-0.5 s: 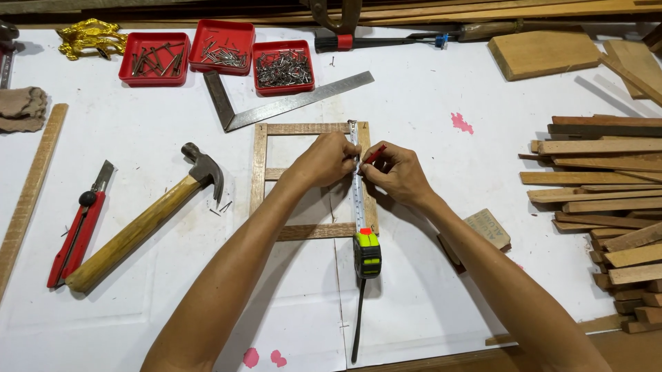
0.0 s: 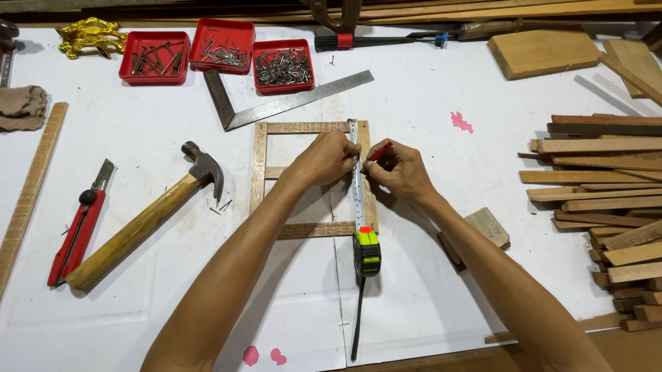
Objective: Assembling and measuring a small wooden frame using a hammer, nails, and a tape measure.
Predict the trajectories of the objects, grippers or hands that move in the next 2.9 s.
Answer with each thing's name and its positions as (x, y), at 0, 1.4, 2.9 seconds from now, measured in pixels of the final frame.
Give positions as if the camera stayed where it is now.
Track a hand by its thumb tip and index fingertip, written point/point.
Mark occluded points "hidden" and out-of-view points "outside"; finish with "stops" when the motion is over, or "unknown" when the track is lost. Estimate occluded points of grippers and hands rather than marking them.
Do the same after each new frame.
red pencil: (379, 153) (381, 153) (396, 186)
right hand: (367, 164)/(369, 162) (369, 162)/(373, 161) (374, 193)/(379, 188)

